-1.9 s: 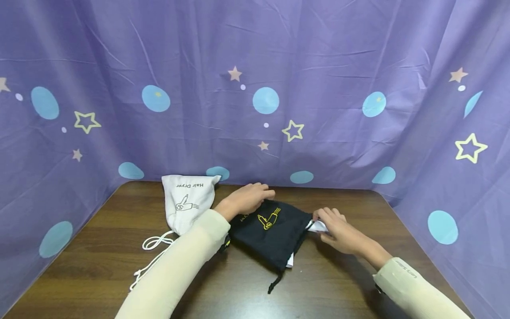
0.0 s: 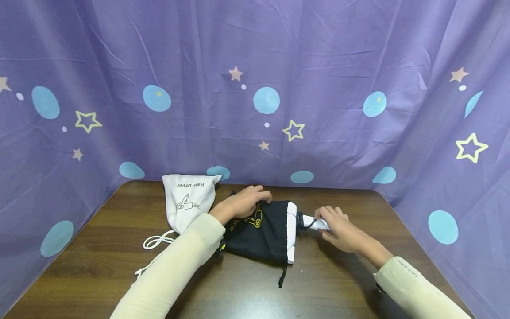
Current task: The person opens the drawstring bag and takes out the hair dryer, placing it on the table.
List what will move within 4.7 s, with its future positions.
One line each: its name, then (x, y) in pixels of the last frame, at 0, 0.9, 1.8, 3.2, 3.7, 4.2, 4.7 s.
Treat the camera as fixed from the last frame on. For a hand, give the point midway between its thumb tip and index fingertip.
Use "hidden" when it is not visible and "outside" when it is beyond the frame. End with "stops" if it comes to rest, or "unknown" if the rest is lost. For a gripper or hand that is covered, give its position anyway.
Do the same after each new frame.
black drawstring bag with yellow print: (256, 232) (255, 232) (252, 233) (247, 221) stops
white hair dryer: (300, 222) (299, 221) (302, 219) (307, 222) (322, 214) (341, 202) (359, 195)
left hand: (256, 202) (258, 203) (260, 215) (259, 247) stops
right hand: (313, 226) (311, 224) (317, 223) (324, 225) (340, 221) (357, 211) (367, 206)

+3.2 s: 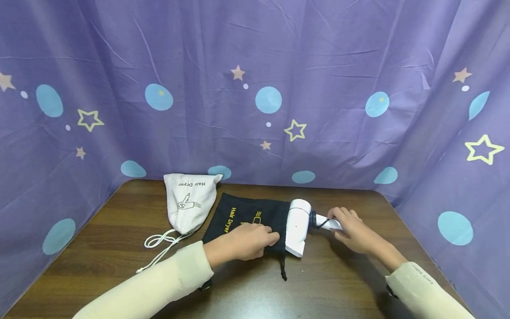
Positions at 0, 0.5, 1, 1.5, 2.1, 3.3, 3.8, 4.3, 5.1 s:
white hair dryer: (308, 222) (323, 214) (343, 202) (361, 195) (368, 197) stops
right hand: (325, 225) (342, 222) (358, 212) (368, 207) (377, 208) (362, 205) (313, 201) (280, 202) (279, 208)

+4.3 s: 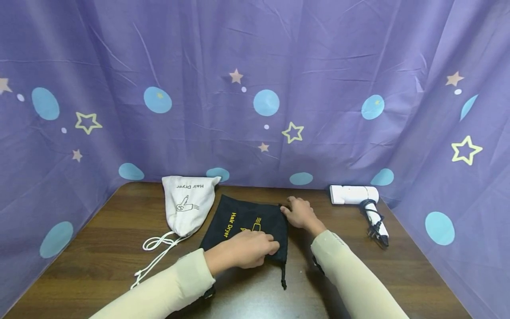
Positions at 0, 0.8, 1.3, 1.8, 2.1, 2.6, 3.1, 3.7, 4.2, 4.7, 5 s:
black drawstring bag with yellow print: (248, 226) (251, 225) (264, 222) (277, 220) (285, 222) (297, 226) (308, 224) (316, 225) (318, 225) stops
left hand: (261, 257) (262, 255) (272, 249) (281, 246) (278, 243) (248, 229) (214, 215) (193, 205) (194, 207) stops
right hand: (278, 203) (277, 210) (292, 210) (305, 210) (313, 209) (325, 211) (335, 212) (345, 215) (348, 216) (346, 216) (343, 213)

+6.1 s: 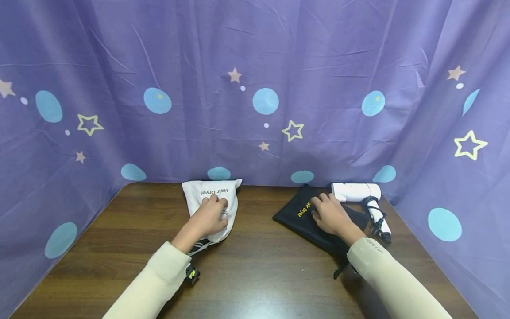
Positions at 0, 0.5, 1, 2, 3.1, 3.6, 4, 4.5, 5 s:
white drawstring bag with black print: (211, 208) (223, 213) (233, 217) (249, 224) (254, 224) (254, 224) (254, 224) (252, 217) (256, 211)
left hand: (219, 213) (232, 219) (243, 226) (263, 234) (260, 254) (254, 258) (251, 258) (252, 243) (254, 220)
right hand: (306, 208) (288, 208) (266, 210) (256, 207) (260, 207) (261, 209) (262, 210) (259, 205) (259, 194)

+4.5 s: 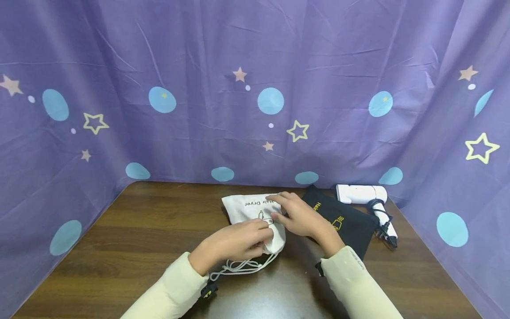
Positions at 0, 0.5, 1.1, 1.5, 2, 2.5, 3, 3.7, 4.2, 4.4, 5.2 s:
white drawstring bag with black print: (256, 219) (260, 213) (262, 208) stops
left hand: (255, 245) (257, 221) (251, 206) (253, 210) (254, 206) (250, 205) (251, 205) (249, 205) (243, 203) (242, 203) (239, 202)
right hand: (263, 206) (263, 195) (262, 213) (263, 207) (264, 202) (267, 200) (261, 197) (263, 199) (263, 200) (264, 200) (269, 196)

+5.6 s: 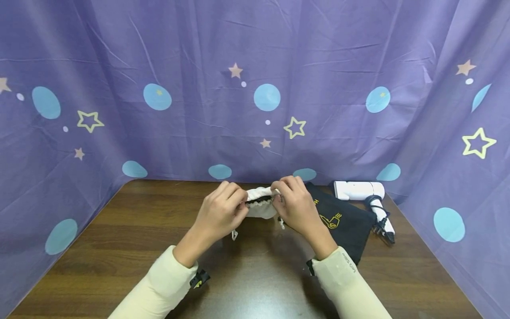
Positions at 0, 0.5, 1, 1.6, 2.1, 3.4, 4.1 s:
left hand: (235, 201) (235, 201) (236, 202) (233, 198) (232, 198) (227, 198) (224, 197)
right hand: (270, 192) (271, 191) (271, 193) (274, 191) (278, 191) stops

